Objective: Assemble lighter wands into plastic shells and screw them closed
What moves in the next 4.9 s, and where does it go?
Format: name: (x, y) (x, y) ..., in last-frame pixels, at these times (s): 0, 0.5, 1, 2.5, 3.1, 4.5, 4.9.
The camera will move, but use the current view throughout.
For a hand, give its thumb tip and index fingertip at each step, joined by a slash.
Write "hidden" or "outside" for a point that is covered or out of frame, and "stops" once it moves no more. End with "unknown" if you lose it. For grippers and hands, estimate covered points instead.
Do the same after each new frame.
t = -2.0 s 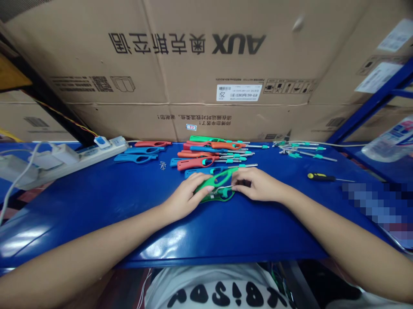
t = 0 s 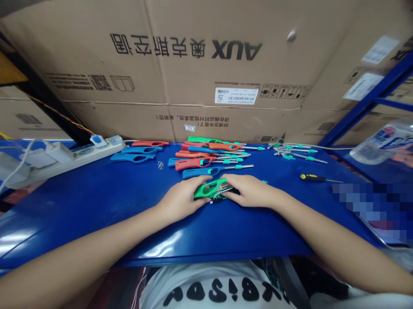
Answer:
green lighter shell: (210, 189) (204, 189) (209, 191) (129, 164) (123, 164) stops
blue lighter shell: (201, 173) (201, 173) (201, 173) (214, 194) (219, 198) (211, 184) (212, 187)
metal lighter wand with wires: (228, 190) (275, 144) (288, 149) hidden hidden hidden hidden
metal lighter wand with wires: (238, 167) (238, 167) (238, 167) hidden hidden (237, 182) (245, 190)
left hand: (208, 200)/(213, 180) (200, 199)/(207, 180) (203, 200)/(217, 187) (118, 163)/(130, 157) (217, 209)/(220, 196) (212, 195)/(208, 188) (213, 195)/(210, 191)
right hand: (224, 194)/(223, 190) (275, 149)/(272, 148) (290, 149)/(284, 144) (230, 204)/(229, 190) (219, 214)/(224, 197) (230, 175)/(231, 179) (227, 181)/(228, 184)

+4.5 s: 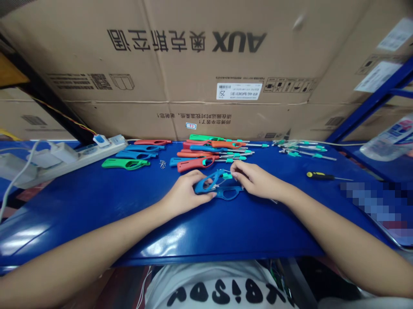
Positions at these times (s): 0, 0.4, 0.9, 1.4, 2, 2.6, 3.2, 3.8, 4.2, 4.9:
blue lighter shell: (213, 185) (214, 187) (210, 185) (205, 178) (210, 182) (214, 189) (209, 195) (199, 198) (183, 203) (117, 172)
red lighter shell: (196, 164) (196, 164) (196, 164) (196, 164) (196, 164) (196, 164) (196, 164) (196, 164) (196, 164) (202, 171)
metal lighter wand with wires: (240, 181) (248, 189) (237, 173) (234, 165) (240, 177) (245, 177) (251, 161) (301, 152) hidden hidden
metal lighter wand with wires: (230, 160) (230, 160) (230, 160) (230, 160) (230, 160) (230, 160) (230, 160) (230, 160) (235, 161) (246, 163)
left hand: (215, 194)/(210, 187) (216, 194)/(212, 190) (213, 188)/(206, 189) (214, 176)/(212, 178) (218, 188)/(216, 182) (217, 204)/(212, 189) (202, 201)/(207, 193) (192, 204)/(201, 196) (159, 209)/(177, 205) (104, 171)/(119, 164)
right hand: (233, 173)/(234, 178) (229, 180)/(231, 183) (233, 171)/(237, 177) (235, 165)/(236, 170) (221, 195)/(220, 172) (230, 181)/(226, 178) (245, 164)/(249, 164) (296, 156)/(298, 152) (230, 170)/(225, 162) (216, 178)/(218, 166)

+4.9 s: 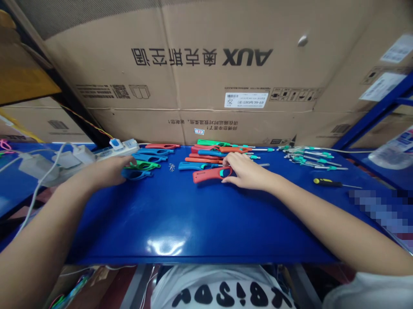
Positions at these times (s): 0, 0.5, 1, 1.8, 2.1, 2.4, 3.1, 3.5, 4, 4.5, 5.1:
red lighter shell: (212, 174) (226, 202) (225, 196) (226, 192) (229, 190) (222, 183) (216, 183) (219, 187) stops
metal lighter wand with wires: (253, 167) (269, 195) hidden hidden hidden (244, 191) (251, 189) (246, 183) (243, 186) (239, 187) (236, 188)
left hand: (119, 172)/(132, 167) (223, 214)/(226, 200) (226, 205)/(227, 195) (225, 199)/(226, 190) (224, 197)/(224, 189) (221, 184)/(216, 179) (213, 182)/(211, 185) (215, 193)/(212, 193) (226, 194)/(224, 190) (225, 192)/(221, 193) (226, 195)/(223, 195)
right hand: (223, 182)/(225, 170) (230, 214)/(231, 197) (229, 210)/(231, 196) (235, 205)/(233, 186) (235, 205)/(234, 184) (236, 203)/(239, 196) (256, 191)/(258, 191) (247, 186)/(246, 187) (241, 190)/(241, 195) (237, 191)/(229, 191) (234, 193)/(229, 193)

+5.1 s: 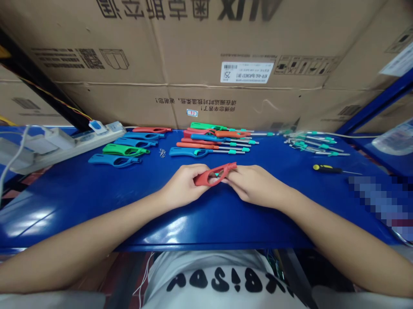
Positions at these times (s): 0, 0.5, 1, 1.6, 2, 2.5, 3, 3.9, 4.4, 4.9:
red lighter shell: (213, 176) (211, 174) (209, 177) (210, 176) (212, 173) (204, 174) (196, 166) (204, 172) (210, 177) (206, 176)
metal lighter wand with wires: (230, 176) (234, 178) (229, 179) (224, 179) (230, 175) (238, 166) (244, 155) (230, 168) (230, 175) (261, 148)
left hand: (218, 183)/(216, 183) (217, 182)/(215, 176) (215, 183)/(210, 183) (220, 186)/(212, 184) (222, 188)/(215, 176) (207, 185)/(202, 179) (198, 169)/(188, 169) (213, 185)/(211, 167) (208, 187)/(215, 170) (207, 187)/(210, 167)
right hand: (228, 181)/(222, 181) (225, 181)/(221, 180) (227, 184)/(226, 189) (230, 185)/(221, 183) (231, 178)/(223, 175) (232, 168)/(244, 174) (246, 155)/(250, 161) (228, 172)/(223, 172) (226, 177)/(219, 176) (267, 148)/(261, 149)

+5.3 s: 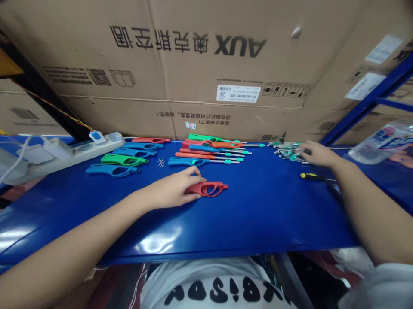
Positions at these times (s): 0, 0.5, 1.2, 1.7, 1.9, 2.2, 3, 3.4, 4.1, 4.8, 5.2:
red lighter shell: (205, 189) (187, 189) (145, 137) stops
blue lighter shell: (187, 161) (187, 161) (206, 183) (220, 195) (220, 193) (219, 193) (217, 192) (214, 182) (203, 176) (205, 172) (206, 169)
metal lighter wand with wires: (226, 161) (226, 161) (240, 178) (251, 183) (257, 186) (256, 187) (244, 181) (239, 178) (238, 176) (240, 162) (226, 170)
left hand: (199, 196)/(209, 187) (168, 191)/(180, 190) (145, 139)/(147, 135) (217, 207)/(221, 190) (214, 201)/(218, 189) (213, 201)/(217, 190) (214, 201)/(217, 190) (213, 190)/(213, 180) (206, 179)/(202, 172) (198, 176)/(194, 177) (220, 182)/(217, 181)
right hand: (296, 152)/(295, 153) (266, 153)/(257, 147) (242, 179)/(237, 181) (225, 206)/(225, 191) (224, 205)/(226, 190) (223, 205)/(226, 189) (222, 203)/(224, 188) (228, 183)/(232, 186) (232, 177)/(233, 183) (243, 160)/(246, 167) (220, 178)/(230, 176)

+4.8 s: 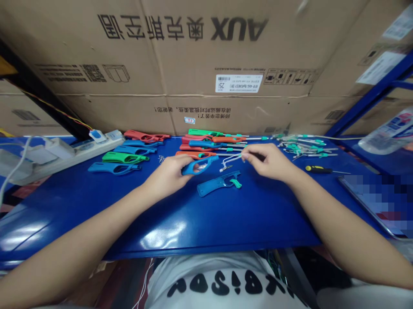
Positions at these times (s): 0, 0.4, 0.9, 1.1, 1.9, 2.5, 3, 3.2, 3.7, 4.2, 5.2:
blue lighter shell: (201, 167) (201, 165) (212, 177) (214, 180) (207, 177) (166, 165) (139, 147) (130, 141) stops
blue lighter shell: (202, 144) (202, 144) (202, 144) (202, 144) (202, 144) (202, 144) (200, 147) (203, 184) (218, 191) (218, 190) (216, 181)
metal lighter wand with wires: (241, 156) (226, 165) (235, 168) (238, 174) (297, 143) hidden hidden hidden hidden hidden hidden
left hand: (198, 171)/(194, 172) (220, 177)/(217, 176) (219, 188)/(217, 180) (214, 190)/(215, 178) (201, 185)/(207, 176) (153, 169)/(167, 163) unknown
right hand: (245, 154)/(248, 161) (220, 173)/(231, 171) (233, 172)/(232, 173) (231, 181)/(241, 179) (291, 146)/(294, 143) (223, 148)/(222, 144) (219, 153)/(217, 154) (225, 178)/(222, 179) (223, 200)/(224, 188) (218, 202)/(221, 187) (228, 183)/(231, 183)

